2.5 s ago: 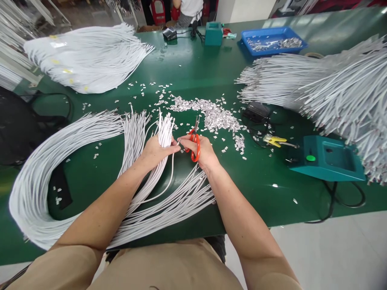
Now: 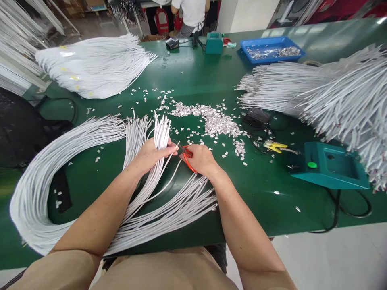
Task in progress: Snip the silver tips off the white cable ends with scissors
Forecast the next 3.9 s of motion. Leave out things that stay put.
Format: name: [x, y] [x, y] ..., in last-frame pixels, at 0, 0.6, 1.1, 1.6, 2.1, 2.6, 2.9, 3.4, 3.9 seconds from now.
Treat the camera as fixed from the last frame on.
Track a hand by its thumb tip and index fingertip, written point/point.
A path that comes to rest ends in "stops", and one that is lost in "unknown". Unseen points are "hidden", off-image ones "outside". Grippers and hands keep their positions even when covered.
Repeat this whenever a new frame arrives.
red-handled scissors: [187, 155] [189, 152] [196, 146] [194, 148] [201, 144] [197, 145] [193, 148] [189, 152] [189, 152]
right hand: [183, 155]/[189, 160] [184, 153]/[187, 157] [182, 145]/[181, 144] [180, 144]/[179, 146] [190, 138]/[187, 139] [181, 143]/[180, 143] [182, 145]/[182, 148] [185, 152]/[189, 157] [184, 153]/[191, 158]

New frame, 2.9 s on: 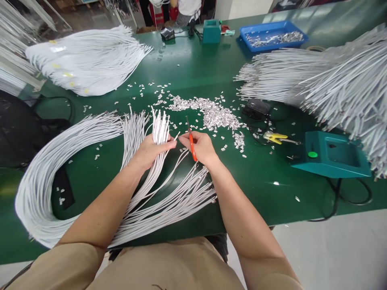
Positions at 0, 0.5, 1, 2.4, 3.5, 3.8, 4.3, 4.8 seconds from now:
red-handled scissors: [192, 142] [188, 146] [188, 146] [194, 138] [198, 137] [198, 138] [188, 144] [187, 145]
right hand: [180, 139]/[181, 143] [184, 146]/[188, 151] [183, 147]/[190, 152] [181, 137]/[180, 138] [182, 136]/[182, 137] [180, 137]/[182, 139] [186, 144]/[188, 149] [185, 146]/[190, 151]

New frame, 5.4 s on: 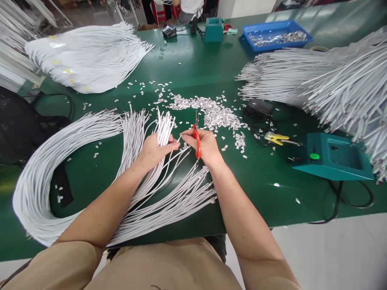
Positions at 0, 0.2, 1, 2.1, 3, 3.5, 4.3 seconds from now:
red-handled scissors: [197, 138] [197, 137] [194, 139] [200, 136] [190, 144] [187, 146] [196, 138]
right hand: [182, 136]/[181, 136] [182, 136]/[181, 136] [181, 137]/[180, 140] [186, 132]/[186, 136] [183, 143]/[191, 150] [185, 144]/[190, 152] [181, 135]/[180, 135]

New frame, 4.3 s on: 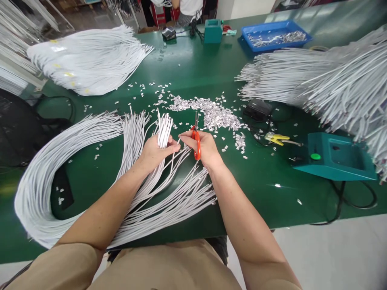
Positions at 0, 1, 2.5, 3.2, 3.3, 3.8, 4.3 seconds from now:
red-handled scissors: [196, 139] [195, 139] [195, 139] [186, 147] [185, 146] [186, 147] [195, 139]
right hand: [181, 136]/[180, 137] [181, 138]/[179, 139] [180, 137]/[179, 138] [184, 147]/[187, 152] [185, 146]/[188, 152] [185, 146]/[189, 151] [180, 137]/[179, 138]

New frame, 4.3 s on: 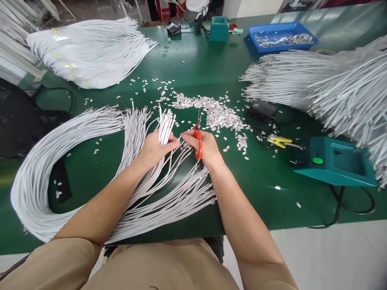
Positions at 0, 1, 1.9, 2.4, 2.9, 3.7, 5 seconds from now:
red-handled scissors: [198, 138] [195, 139] [201, 137] [205, 135] [199, 137] [191, 146] [200, 138]
right hand: [183, 135]/[182, 136] [182, 136]/[183, 140] [186, 130]/[187, 135] [191, 126]/[192, 135] [183, 130]/[187, 139] [185, 145]/[194, 151] [185, 135]/[185, 135]

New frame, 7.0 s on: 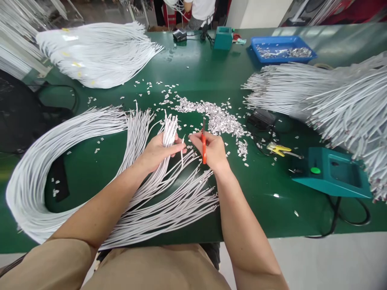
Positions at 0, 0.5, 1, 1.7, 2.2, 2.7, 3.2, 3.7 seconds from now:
red-handled scissors: [204, 143] [193, 145] [195, 144] [201, 143] [202, 143] [193, 146] [191, 149] [190, 149]
right hand: [191, 137]/[191, 142] [195, 143]/[196, 145] [197, 140]/[198, 146] [187, 136]/[186, 141] [188, 137]/[186, 138] [188, 146]/[195, 152] [187, 149]/[193, 156] [187, 149]/[192, 154]

